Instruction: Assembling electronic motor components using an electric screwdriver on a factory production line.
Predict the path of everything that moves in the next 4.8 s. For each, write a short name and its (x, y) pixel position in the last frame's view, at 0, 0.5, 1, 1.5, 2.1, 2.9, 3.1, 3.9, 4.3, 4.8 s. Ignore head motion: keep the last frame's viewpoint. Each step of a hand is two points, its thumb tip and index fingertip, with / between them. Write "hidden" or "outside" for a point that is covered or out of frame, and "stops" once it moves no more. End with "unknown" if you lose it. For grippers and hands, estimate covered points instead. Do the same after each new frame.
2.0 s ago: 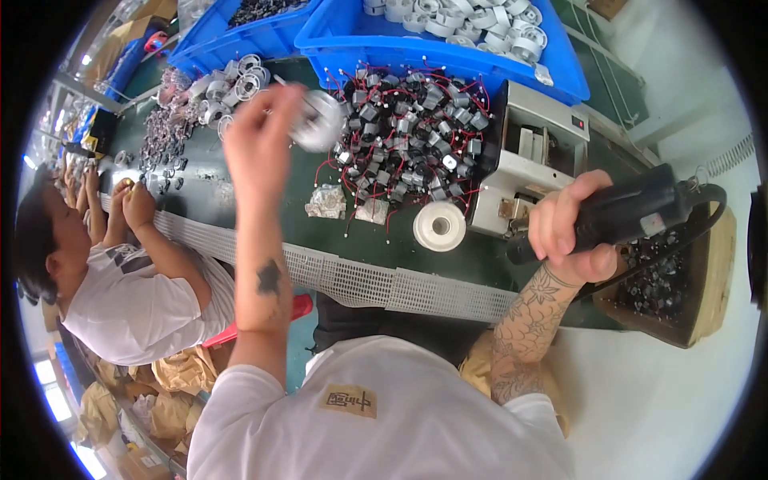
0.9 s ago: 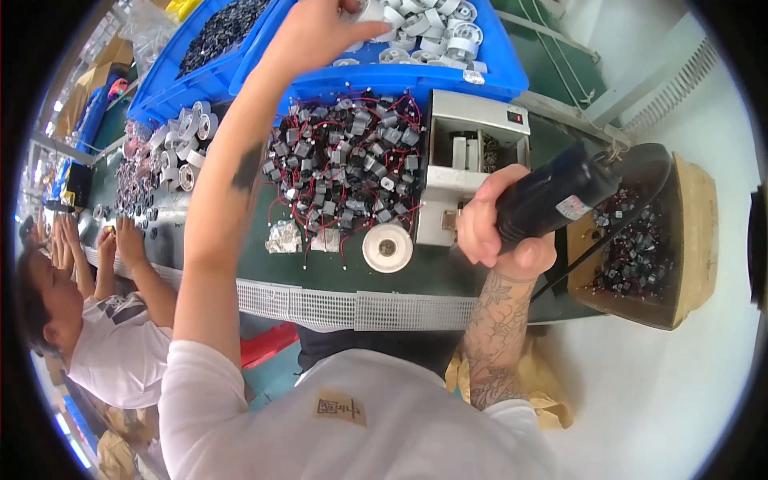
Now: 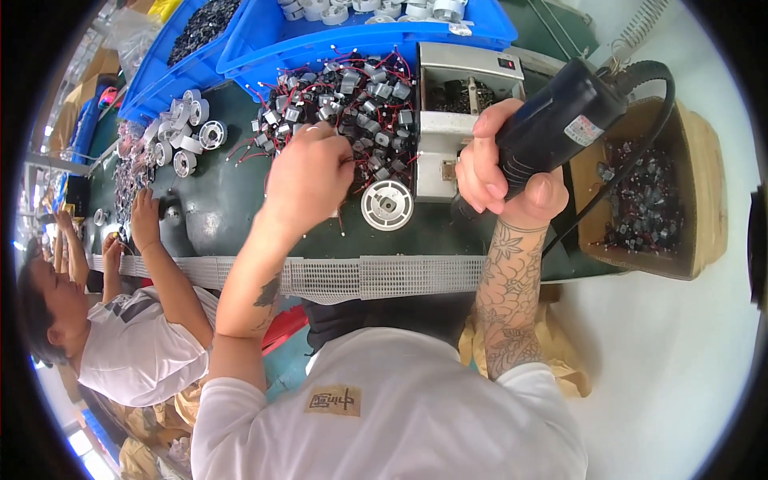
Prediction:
black electric screwdriver: (552, 126) (558, 131) (607, 175) (583, 164) (490, 136) (484, 139) (556, 174) (533, 130) stops
white round plastic housing: (386, 205) (386, 205) (389, 205) (388, 206) (382, 206) (358, 208) (294, 195) (171, 147) stops
small motor with red wires: hidden (386, 192) (384, 203) (389, 206) (394, 204) (383, 205) (334, 192) hidden hidden hidden
left hand: (347, 164)/(343, 158) (390, 195)/(381, 191) (381, 199)/(372, 181) (390, 201)/(392, 181) (395, 201)/(397, 180) (391, 206)/(391, 185) (321, 172)/(319, 160) (386, 30)/(395, 16) (389, 12)/(387, 9) (333, 105)/(344, 79)
right hand: (550, 193)/(470, 116) (563, 195)/(479, 115) (543, 181)/(562, 113) (505, 169)/(527, 118) (422, 179)/(418, 82) (409, 181)/(406, 99) (563, 227)/(530, 108) (493, 191)/(463, 125) (501, 190)/(467, 126) (501, 190)/(458, 122)

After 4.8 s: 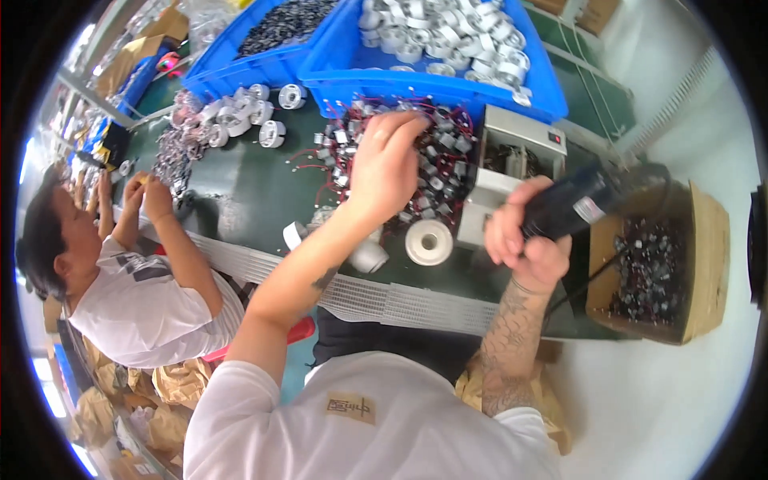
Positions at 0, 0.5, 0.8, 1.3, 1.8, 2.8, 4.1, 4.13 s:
black electric screwdriver: (566, 206) (555, 212) (548, 214) (549, 216) (551, 224) (579, 219) (569, 217) (568, 217)
white round plastic housing: (295, 235) (295, 235) (295, 235) (243, 137) stops
white round plastic housing: (368, 256) (368, 256) (368, 256) (368, 256) (384, 329) (430, 254) stops
small motor with red wires: hidden hidden hidden hidden hidden hidden (368, 146) (377, 165)
left hand: (405, 144)/(421, 125) (417, 211)/(423, 199) (340, 255)/(327, 222) (263, 138)/(238, 116) (385, 342)/(389, 323) (429, 266)/(442, 224) (366, 162)/(361, 157) (372, 162)/(366, 157)
right hand: (535, 248)/(511, 187) (554, 249)/(517, 184) (567, 240)/(519, 174) (550, 245)/(515, 185) (564, 246)/(524, 183) (559, 267)/(533, 202) (557, 262)/(524, 196) (557, 262)/(523, 196)

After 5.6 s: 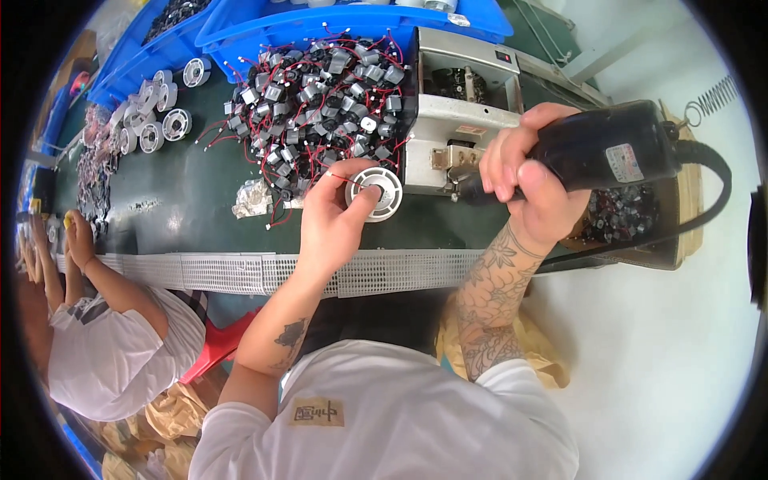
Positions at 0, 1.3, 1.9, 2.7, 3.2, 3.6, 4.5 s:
black electric screwdriver: (582, 149) (519, 117) (521, 117) (501, 102) (575, 142) (558, 124) (533, 130)
white round plastic housing: (374, 194) (372, 195) (372, 193) (368, 192) (203, 110) hidden hidden
small motor with red wires: (373, 193) (382, 193) (383, 192) (377, 190) (211, 110) hidden hidden
left hand: (374, 189)/(374, 168) (379, 192)/(379, 169) (380, 191)/(380, 168) (380, 191)/(375, 166) (200, 105)/(197, 104) outside (376, 20)/(388, 5)
right hand: (517, 159)/(533, 106) (439, 142)/(446, 72) (442, 139)/(451, 66) (409, 136)/(409, 69) (569, 166)/(543, 85) (515, 157)/(497, 94) (507, 149)/(492, 97)

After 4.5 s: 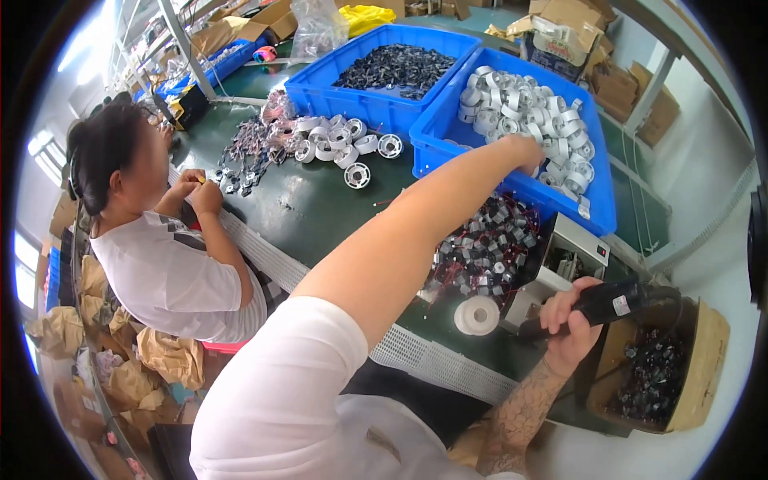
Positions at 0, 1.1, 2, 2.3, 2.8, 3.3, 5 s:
black electric screwdriver: (594, 306) (607, 310) (614, 312) (630, 338) (623, 331) (602, 329) (606, 325)
white round plastic housing: hidden (485, 310) (484, 313) (484, 313) (482, 313) (478, 311) (389, 185)
small motor with red wires: hidden hidden (474, 272) (483, 308) (479, 310) (477, 309) (385, 185)
left hand: (524, 173)/(536, 162) (476, 333)/(504, 313) (483, 276)/(488, 266) (482, 305)/(489, 299) (474, 306)/(488, 299) (480, 308)/(488, 296) (402, 207)/(388, 173)
right hand: (574, 314)/(580, 277) (581, 323)/(587, 280) (587, 328)/(587, 281) (595, 332)/(617, 300) (584, 319)/(607, 293) (571, 343)/(592, 275) (593, 341)/(602, 285)

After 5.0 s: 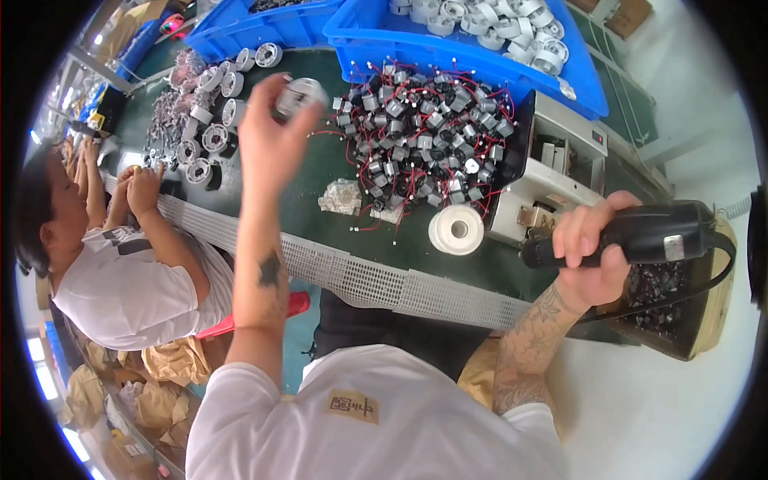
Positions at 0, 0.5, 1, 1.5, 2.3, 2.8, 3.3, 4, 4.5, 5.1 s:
black electric screwdriver: (630, 235) (618, 214) (611, 206) (630, 213) (625, 206) (617, 197) (622, 206) (657, 250) (644, 241) (609, 202)
white round plastic housing: hidden hidden hidden (480, 179) (460, 229) stops
small motor with red wires: hidden hidden hidden hidden hidden (470, 79) (462, 221) (458, 227) stops
left hand: (325, 122)/(299, 89) (438, 17)/outside (457, 35)/(457, 0) (459, 194)/(464, 167) (446, 175)/(448, 145) (471, 62)/(467, 54) (460, 201)/(470, 196) (452, 219)/(467, 215) (447, 226)/(453, 203) (456, 223)/(459, 203)
right hand: (617, 259)/(615, 179) (577, 239)/(572, 177) (559, 232)/(562, 179) (587, 238)/(582, 178) (587, 231)/(576, 170) (572, 218)/(571, 169) (581, 231)/(577, 173) (615, 235)/(636, 192) (589, 243)/(611, 199) (545, 214)/(554, 141)

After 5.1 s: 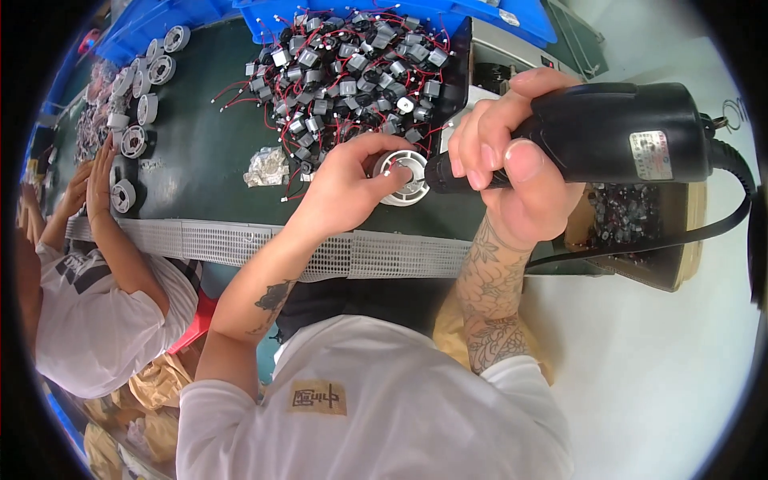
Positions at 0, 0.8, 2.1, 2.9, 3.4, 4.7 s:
black electric screwdriver: (588, 134) (579, 141) (600, 170) (595, 146) (606, 164) (610, 163)
white round plastic housing: (403, 176) (402, 177) (183, 64) (184, 44) stops
white round plastic housing: hidden hidden hidden outside (403, 174) (405, 181)
small motor with red wires: (403, 175) (403, 176) (184, 65) hidden hidden hidden
left hand: (404, 173)/(405, 151) (407, 175)/(408, 151) (173, 50)/(169, 48) outside (419, 202)/(424, 150) (397, 169)/(406, 162)
right hand: (509, 150)/(513, 66) (481, 148)/(501, 70) (572, 193)/(566, 111) (549, 172)/(539, 109) (571, 202)/(554, 118) (572, 184)/(570, 116)

